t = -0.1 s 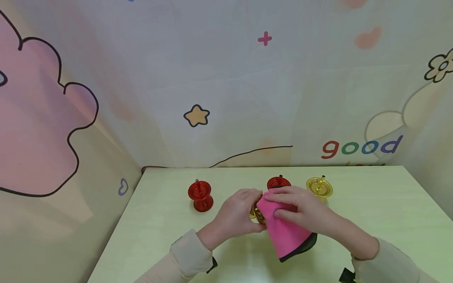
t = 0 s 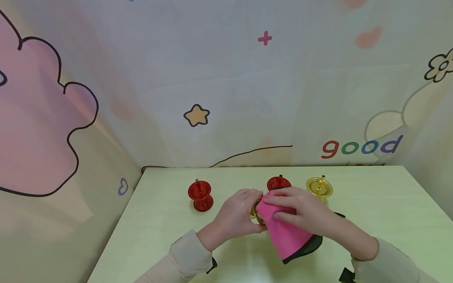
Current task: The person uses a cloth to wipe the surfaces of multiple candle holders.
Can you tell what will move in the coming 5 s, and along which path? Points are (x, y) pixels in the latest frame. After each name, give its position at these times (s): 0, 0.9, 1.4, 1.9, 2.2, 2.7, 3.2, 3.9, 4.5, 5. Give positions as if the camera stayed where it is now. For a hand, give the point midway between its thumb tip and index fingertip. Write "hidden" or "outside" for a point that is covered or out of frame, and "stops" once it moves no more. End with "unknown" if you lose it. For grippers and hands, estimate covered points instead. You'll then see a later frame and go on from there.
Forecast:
gold candle holder: (256, 212) (260, 219) (259, 225) (261, 224) (266, 225) (267, 230) (265, 226) (262, 233) (266, 217) (267, 227)
pink cloth with black trim: (290, 227) (300, 239) (306, 244) (307, 250) (303, 244) (311, 255) (309, 250) (310, 257) (301, 247) (308, 253)
left hand: (266, 206) (270, 213) (273, 216) (274, 217) (276, 214) (280, 223) (280, 221) (278, 227) (278, 216) (279, 221)
right hand: (269, 205) (272, 215) (274, 222) (273, 221) (275, 214) (279, 221) (276, 218) (275, 226) (280, 210) (279, 222)

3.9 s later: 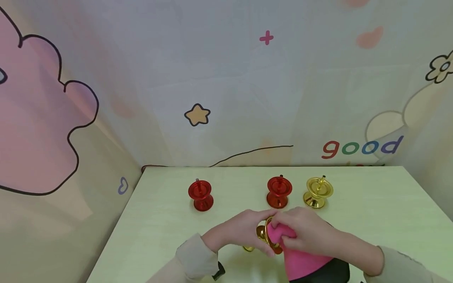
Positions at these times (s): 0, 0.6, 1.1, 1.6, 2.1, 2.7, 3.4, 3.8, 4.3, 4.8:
gold candle holder: (263, 233) (267, 217) (267, 227) (272, 225) (270, 235) (272, 226) (266, 219) (264, 219) (266, 230) (266, 235)
pink cloth with black trim: (310, 257) (302, 247) (308, 253) (309, 247) (316, 258) (312, 245) (312, 242) (305, 244) stops
left hand: (278, 227) (278, 216) (279, 221) (282, 216) (285, 223) (281, 214) (275, 208) (274, 207) (278, 218) (279, 214)
right hand: (276, 226) (280, 210) (280, 222) (281, 213) (283, 224) (283, 210) (284, 209) (278, 216) stops

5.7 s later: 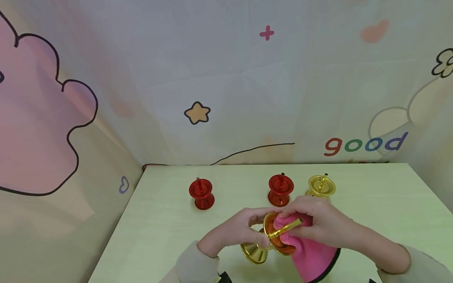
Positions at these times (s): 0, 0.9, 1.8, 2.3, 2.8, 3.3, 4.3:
gold candle holder: (268, 238) (265, 240) (264, 239) (267, 227) (263, 245) (263, 246) (269, 236)
pink cloth with black trim: (312, 250) (312, 250) (308, 251) (306, 245) (308, 254) (304, 252) (302, 239)
left hand: (277, 217) (274, 210) (275, 216) (270, 204) (276, 219) (273, 211) (275, 213)
right hand: (281, 222) (283, 224) (280, 222) (281, 211) (279, 226) (279, 223) (280, 205)

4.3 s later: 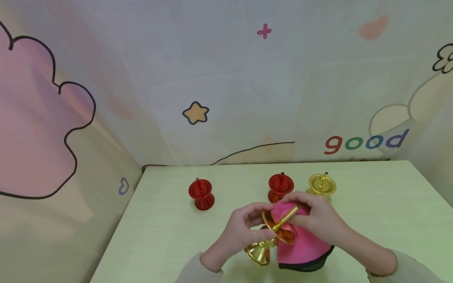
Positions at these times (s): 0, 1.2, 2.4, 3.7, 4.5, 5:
gold candle holder: (268, 237) (260, 204) (263, 211) (261, 205) (264, 207) (264, 212)
pink cloth with black trim: (302, 240) (282, 232) (285, 245) (277, 238) (284, 243) (287, 241)
left hand: (274, 213) (257, 195) (258, 198) (257, 192) (263, 187) (261, 197)
right hand: (279, 205) (281, 200) (282, 207) (273, 214) (279, 211) (284, 210)

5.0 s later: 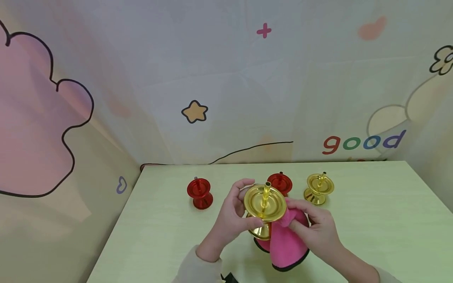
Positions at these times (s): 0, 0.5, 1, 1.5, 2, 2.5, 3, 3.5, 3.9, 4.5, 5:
gold candle holder: (263, 211) (262, 212) (266, 218) (266, 214) (274, 225) (271, 214) (272, 225) (271, 213) (272, 222) (271, 214) (265, 217)
pink cloth with black trim: (286, 240) (284, 247) (290, 246) (289, 244) (299, 246) (294, 242) (299, 248) (294, 241) (295, 242) (292, 238) (285, 240)
left hand: (260, 196) (258, 192) (260, 195) (263, 194) (268, 203) (265, 195) (266, 202) (261, 193) (267, 204) (262, 197) (267, 203)

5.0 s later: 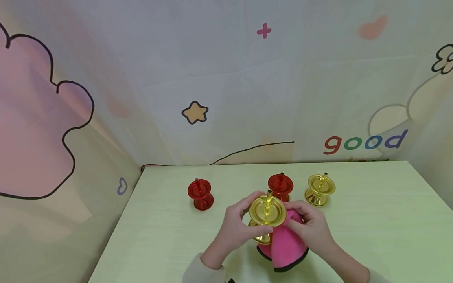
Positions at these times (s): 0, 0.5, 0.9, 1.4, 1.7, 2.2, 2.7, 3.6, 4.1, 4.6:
gold candle holder: (266, 219) (261, 223) (241, 196) (239, 189) stops
pink cloth with black trim: (286, 241) (292, 246) (298, 244) (300, 248) (300, 248) (300, 248) (311, 241) (325, 232) (326, 234) (326, 236)
left hand: (268, 204) (262, 206) (242, 184) (240, 177) (239, 177) (239, 180) (235, 185) (273, 183) (278, 180) (281, 181)
right hand: (280, 208) (281, 213) (290, 213) (293, 215) (292, 216) (293, 216) (301, 209) (317, 201) stops

